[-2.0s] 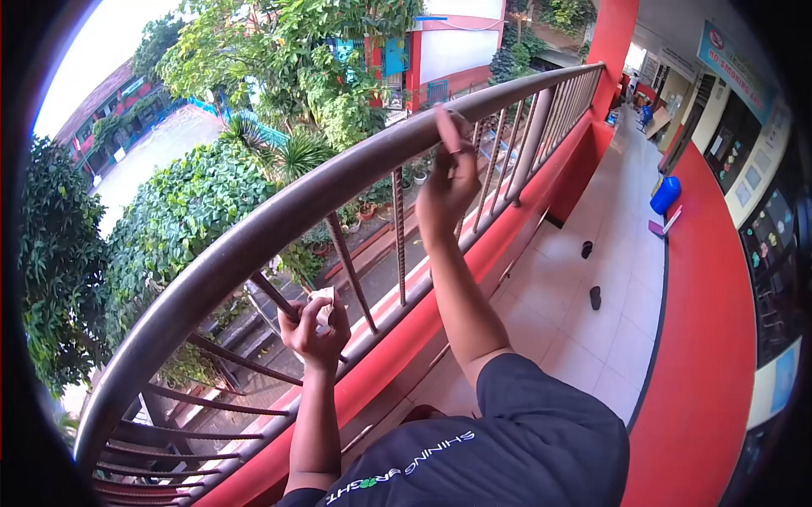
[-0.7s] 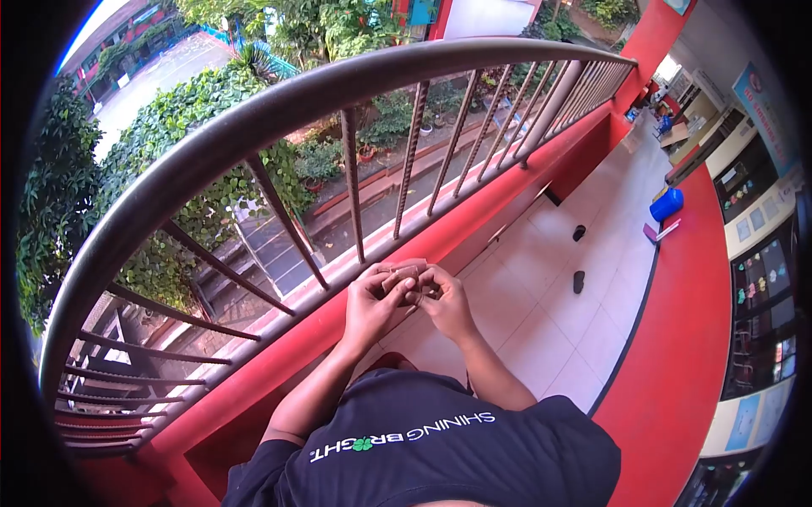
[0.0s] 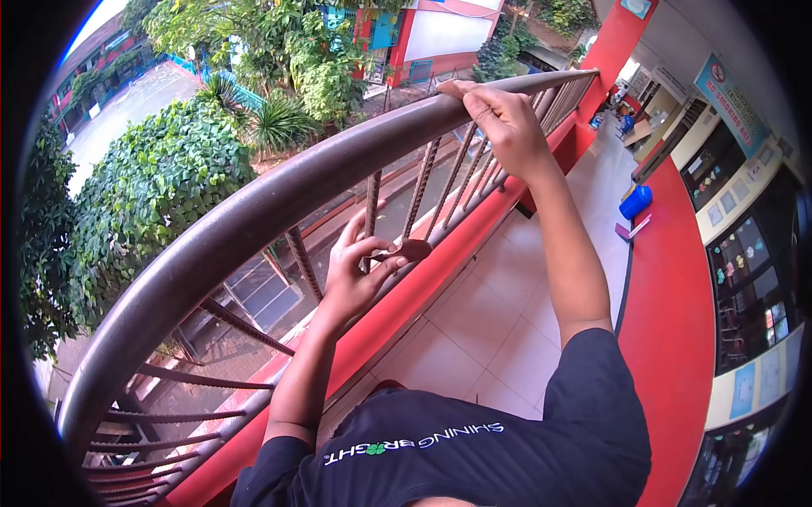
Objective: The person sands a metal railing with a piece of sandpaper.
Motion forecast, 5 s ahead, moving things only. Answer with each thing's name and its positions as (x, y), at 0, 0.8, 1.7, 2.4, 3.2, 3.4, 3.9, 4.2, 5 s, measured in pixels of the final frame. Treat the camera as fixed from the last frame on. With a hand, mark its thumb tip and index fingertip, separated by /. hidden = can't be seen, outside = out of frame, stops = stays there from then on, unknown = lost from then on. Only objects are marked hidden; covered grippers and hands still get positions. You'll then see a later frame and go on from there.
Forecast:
reddish-brown sandpaper piece: (449, 87) (437, 86) (441, 80) (434, 82) (430, 82) (465, 75) (455, 80) (460, 78) (443, 92)
folded reddish-brown sandpaper piece: (412, 250) (410, 254) (411, 255) (403, 203) (388, 106) (384, 105) (396, 113) (393, 113) (390, 109)
left hand: (406, 264)/(394, 249) (407, 263)/(397, 252) (406, 267)/(398, 253) (365, 106)/(360, 104) (375, 135)/(365, 132) (374, 136)/(360, 133) (384, 138)/(368, 138) (381, 138)/(364, 138) (380, 127)/(362, 135)
right hand: (467, 97)/(455, 86) (445, 85)/(439, 87) (454, 73)/(447, 81) (446, 85)/(439, 80) (442, 87)/(432, 80) (473, 77)/(464, 77) (465, 77)/(455, 80) (471, 76)/(460, 80) (454, 80)/(445, 78)

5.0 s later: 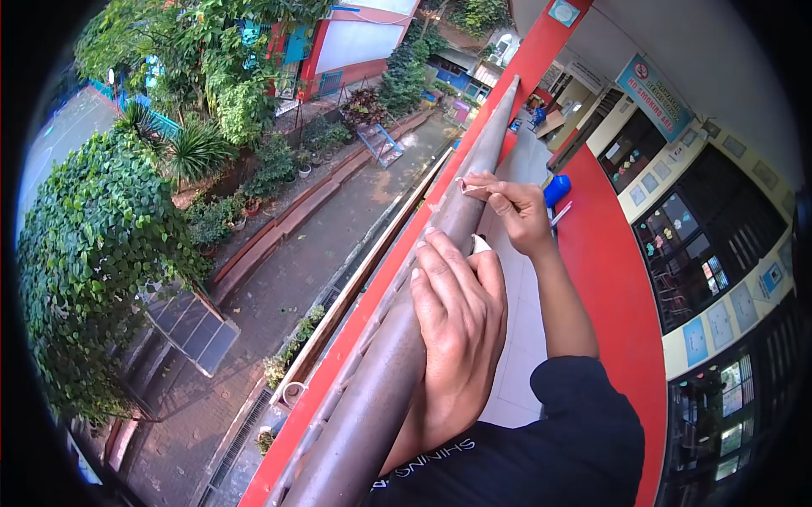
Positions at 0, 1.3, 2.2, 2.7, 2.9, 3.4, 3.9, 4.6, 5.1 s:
reddish-brown sandpaper piece: (473, 189) (461, 175) (461, 175) (458, 200) (459, 185) (497, 275) (485, 339) (528, 208) (477, 143)
folded reddish-brown sandpaper piece: (480, 245) (478, 245) (474, 244) (471, 243) (473, 243) (477, 304) (479, 332) (425, 343) (419, 336)
left hand: (471, 261)/(453, 268) (462, 261)/(453, 276) (461, 262)/(449, 276) (454, 262)/(446, 273) (458, 259)/(447, 273) (487, 286)/(479, 278) (495, 337)/(483, 333) (427, 344)/(421, 335) (417, 336)/(413, 333)
right hand: (487, 180)/(472, 173) (477, 163)/(464, 163) (476, 173)/(463, 173) (476, 187)/(458, 186) (475, 187)/(457, 188) (513, 260)/(494, 266) (479, 333)/(469, 322) (531, 212)/(521, 211) (475, 147)/(472, 153)

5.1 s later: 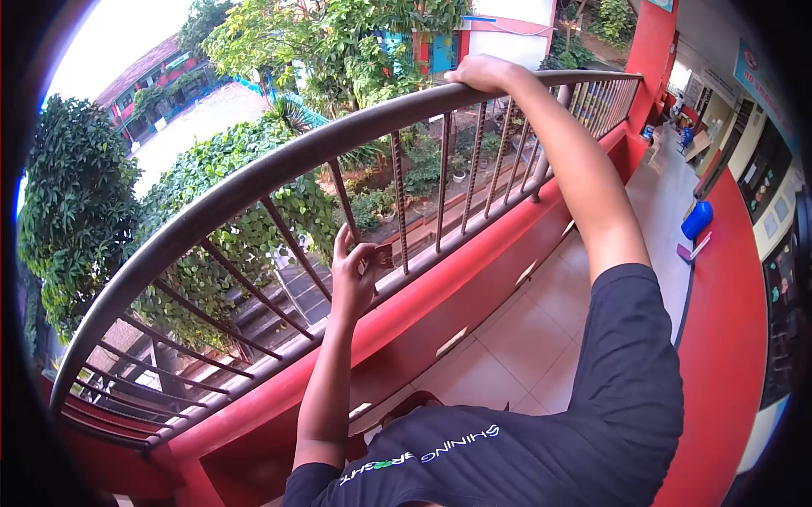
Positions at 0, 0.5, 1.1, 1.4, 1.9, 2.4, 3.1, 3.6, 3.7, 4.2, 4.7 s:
reddish-brown sandpaper piece: (452, 76) (416, 82) (410, 87) (408, 88) (404, 89) (399, 90) (387, 92) (392, 91) (389, 92) (382, 92) (361, 124)
right hand: (441, 77)/(458, 90) (414, 81)/(422, 88) (415, 87)/(414, 95) (410, 83)/(411, 96) (457, 71)/(471, 72) (402, 81)/(395, 92) (372, 112)/(372, 101) (394, 100)/(391, 89) (383, 108)/(384, 91) (380, 89)/(387, 94) (374, 127)/(379, 99)

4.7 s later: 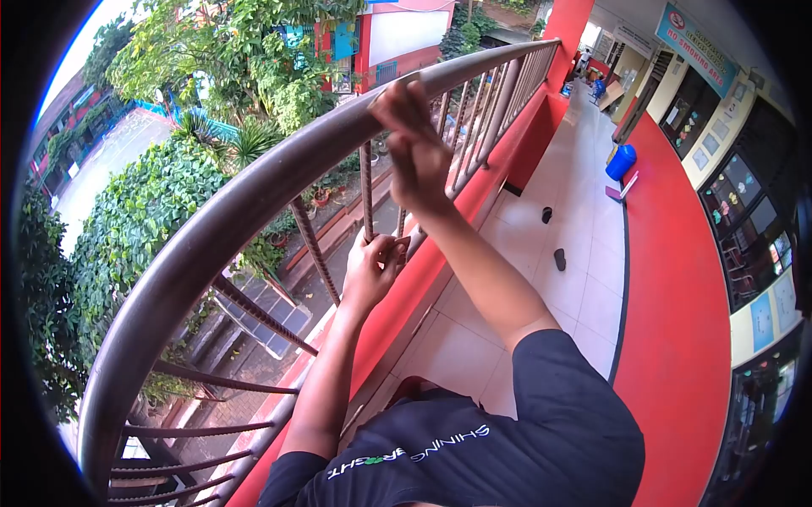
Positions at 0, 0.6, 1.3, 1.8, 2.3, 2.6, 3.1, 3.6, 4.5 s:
reddish-brown sandpaper piece: (397, 99) (423, 93) (426, 106) (440, 101) (454, 96) (463, 94) (431, 72) (459, 59) (485, 68)
right hand: (423, 101)/(413, 72) (437, 101)/(433, 77) (425, 137)/(416, 125) (480, 67)/(476, 49) (470, 73)/(456, 56) (462, 77)/(446, 61) (428, 90)/(416, 75) (427, 81)/(416, 75) (472, 83)/(468, 68)

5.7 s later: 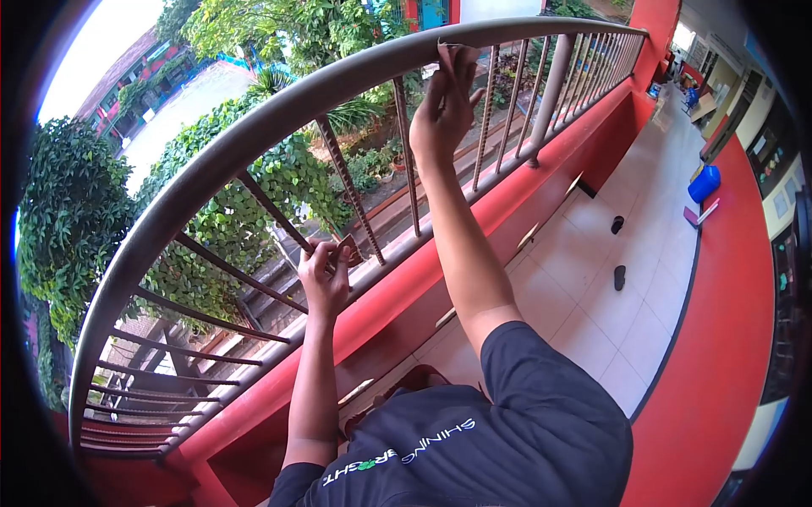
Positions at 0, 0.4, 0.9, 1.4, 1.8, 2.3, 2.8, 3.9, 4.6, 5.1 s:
reddish-brown sandpaper piece: (459, 58) (333, 107) (394, 65) (324, 90) (370, 66) (241, 142) (241, 121) (230, 107) (230, 120) (272, 88)
folded reddish-brown sandpaper piece: (348, 252) (347, 253) (347, 258) (205, 261) (140, 215) hidden hidden (125, 201) hidden hidden
left hand: (344, 248)/(336, 251) (346, 248)/(337, 254) (345, 253)/(338, 254) (204, 265)/(197, 265) (123, 190)/(136, 178) (129, 196)/(137, 195) (127, 203)/(135, 198) (122, 224)/(129, 206) (130, 221)/(143, 233) (122, 220)/(137, 233)
right hand: (431, 76)/(426, 48) (314, 148)/(303, 117) (324, 115)/(311, 88) (310, 136)/(294, 110) (341, 98)/(338, 67) (255, 161)/(243, 131) (237, 143)/(227, 111) (227, 120)/(240, 105) (227, 144)/(229, 113) (268, 105)/(271, 81)

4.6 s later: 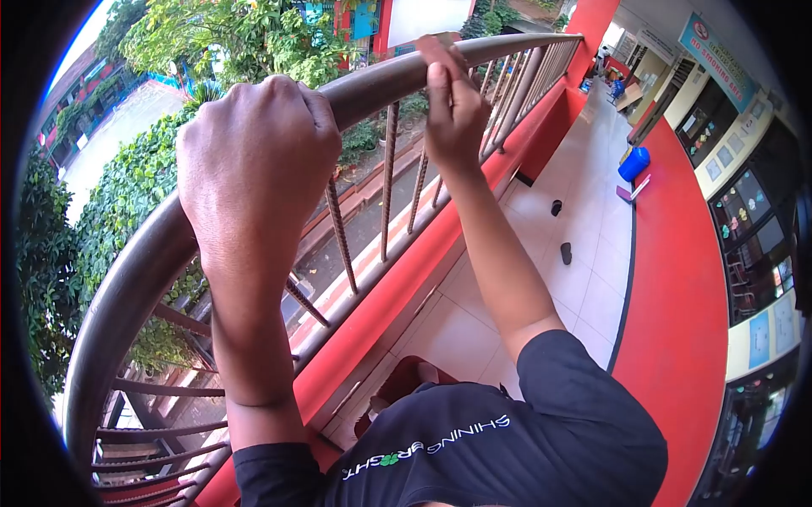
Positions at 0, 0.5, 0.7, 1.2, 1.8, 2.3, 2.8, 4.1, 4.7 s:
reddish-brown sandpaper piece: (439, 48) (452, 42) (445, 45) (373, 53) (439, 44) (389, 69) (432, 38) (402, 50) (457, 53)
right hand: (438, 64)/(424, 44) (453, 52)/(443, 37) (445, 60)/(438, 50) (388, 65)/(370, 58) (442, 65)/(431, 70) (364, 100)/(365, 59) (426, 47)/(406, 36) (411, 65)/(382, 47) (453, 65)/(447, 44)

